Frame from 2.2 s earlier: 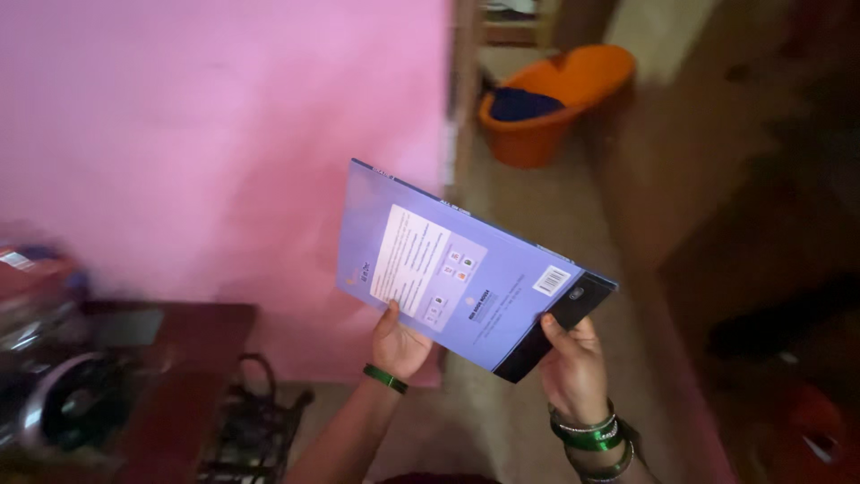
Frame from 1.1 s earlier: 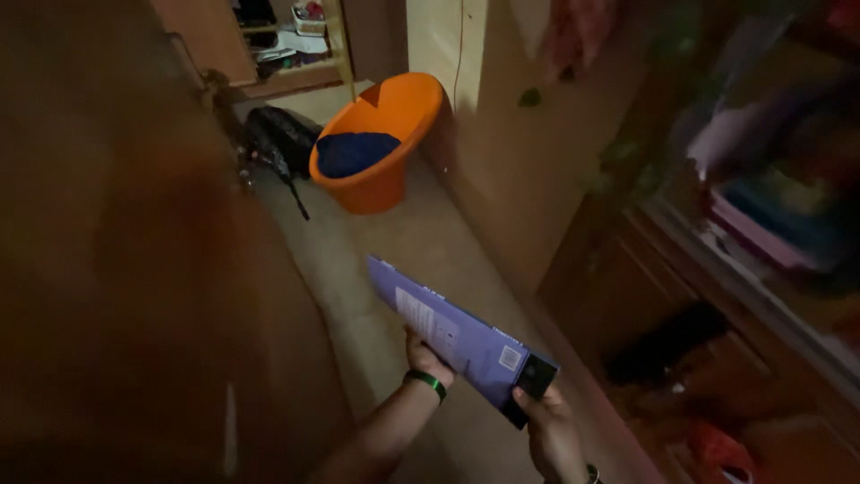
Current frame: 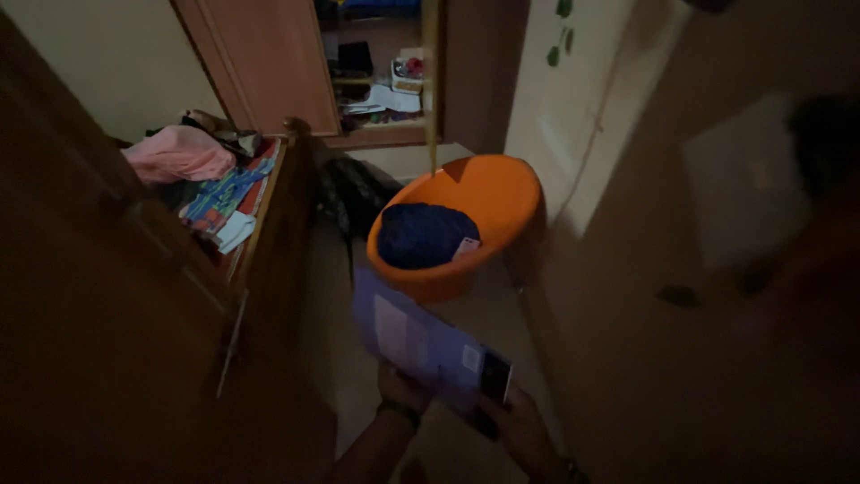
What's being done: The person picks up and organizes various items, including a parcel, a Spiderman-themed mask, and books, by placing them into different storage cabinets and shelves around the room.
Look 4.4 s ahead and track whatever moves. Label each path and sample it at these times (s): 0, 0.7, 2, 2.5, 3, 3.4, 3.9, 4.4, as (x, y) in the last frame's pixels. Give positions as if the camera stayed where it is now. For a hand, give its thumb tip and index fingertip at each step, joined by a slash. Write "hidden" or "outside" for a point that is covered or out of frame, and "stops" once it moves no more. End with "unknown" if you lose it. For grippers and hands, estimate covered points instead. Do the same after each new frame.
thin purple book: (427, 344) (390, 223) (382, 111) (376, 70) (374, 83) hidden hidden hidden
left hand: (385, 346)/(410, 333) (373, 224)/(390, 219) (335, 104)/(346, 115) (345, 112)/(354, 115) (347, 126)/(354, 126) (342, 138)/(350, 140) (342, 162)/(347, 164) (343, 165)/(345, 165)
right hand: (480, 392)/(474, 379) (434, 239)/(433, 239) (395, 112)/(396, 111) (391, 76)/(387, 66) (382, 78)/(378, 75) (361, 95)/(363, 95) (350, 96)/(351, 97) (357, 114)/(358, 115)

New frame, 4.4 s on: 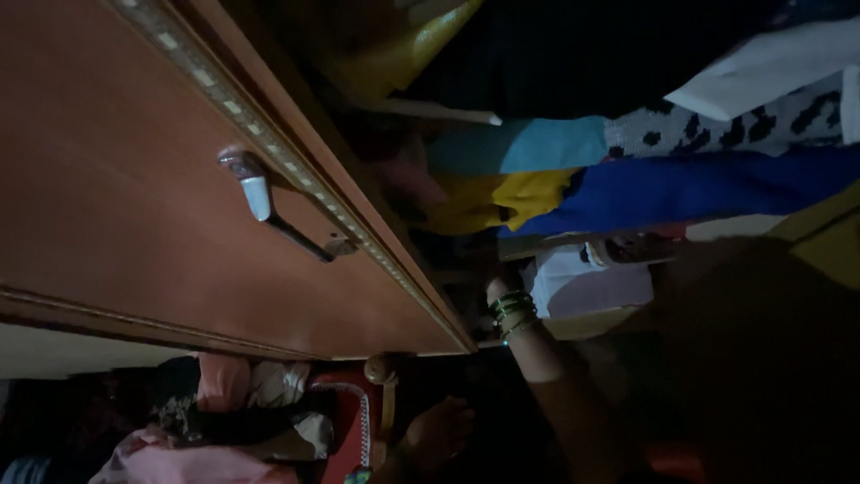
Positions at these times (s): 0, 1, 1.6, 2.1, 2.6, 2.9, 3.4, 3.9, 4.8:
left hand: (464, 444)/(465, 430) (455, 432)/(470, 437) (459, 418)/(479, 419) (439, 344)/(458, 341) (559, 287)/(570, 297) (776, 463)/outside outside unknown
right hand: (477, 271)/(479, 272) (443, 268)/(442, 272) (442, 266)/(440, 269) (490, 265)/(486, 266) (644, 337)/(628, 336) outside outside unknown

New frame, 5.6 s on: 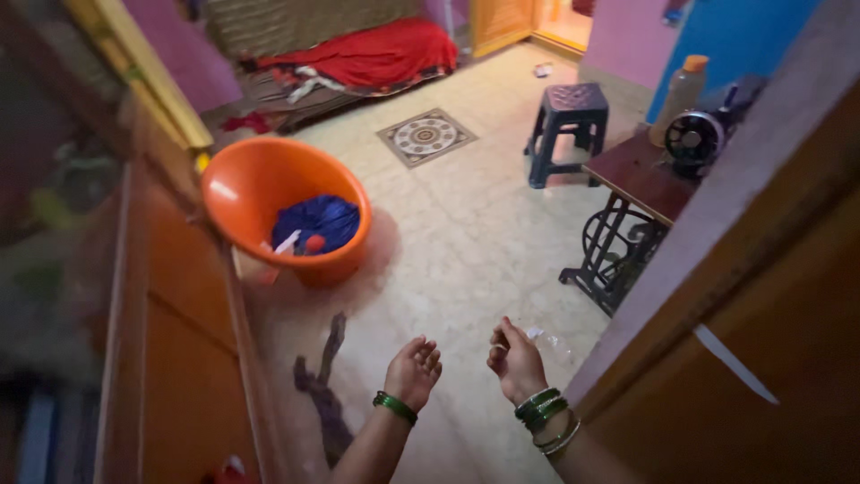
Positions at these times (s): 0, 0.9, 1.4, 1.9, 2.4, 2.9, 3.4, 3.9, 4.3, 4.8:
clear plastic bag of orange and blue fabric: hidden outside outside outside outside outside outside outside outside (738, 17)
left hand: (421, 340)/(423, 343) (499, 183)/(502, 184) (567, 130)/(568, 132) (625, 109)/(628, 112) (674, 61)/(678, 64) (683, 61)/(688, 65) (670, 70)/(673, 74) (675, 70)/(678, 74) (686, 69)/(689, 72) (692, 65)/(697, 69)
right hand: (506, 320)/(503, 333) (586, 205)/(588, 203) (641, 182)/(641, 184) (698, 183)/(703, 184) outside outside outside outside outside (780, 46)/(783, 45)

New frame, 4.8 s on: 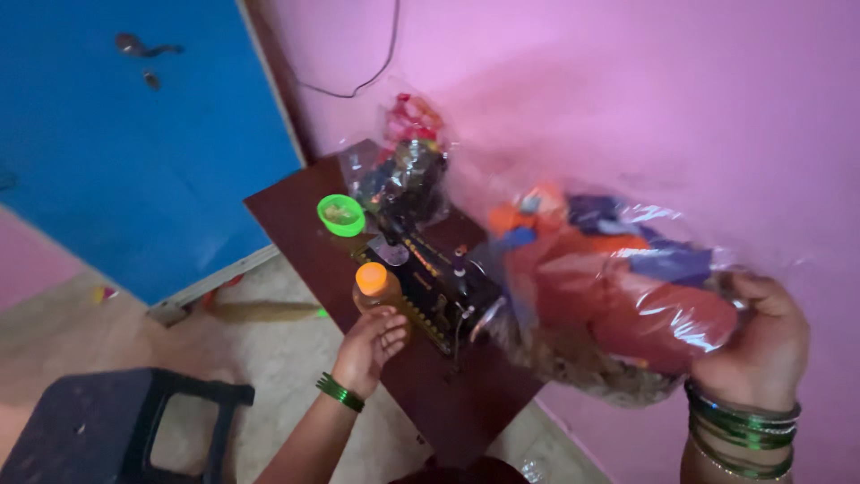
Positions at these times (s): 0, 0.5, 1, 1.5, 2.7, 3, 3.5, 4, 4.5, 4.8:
clear plastic bag of orange and blue fabric: (607, 296) (480, 343) (484, 356) (492, 373) (515, 387) (535, 391) (543, 389) (545, 386) (537, 384) (548, 396)
left hand: (383, 318)/(389, 312) (427, 354)/(415, 312) (437, 335)/(425, 305) (409, 329)/(407, 323) (408, 354)/(416, 354) (444, 359)/(438, 356) (439, 358)/(439, 357) (461, 368)/(438, 361) (468, 376)/(460, 327) (478, 378)/(477, 353)
right hand: (741, 275)/(739, 272) (586, 323)/(580, 318) (570, 328)/(572, 317) (588, 357)/(577, 350) (613, 366)/(607, 354) (619, 374)/(629, 367) (641, 391)/(647, 379) (619, 381)/(658, 345) (611, 380)/(606, 370) (616, 390)/(609, 385)

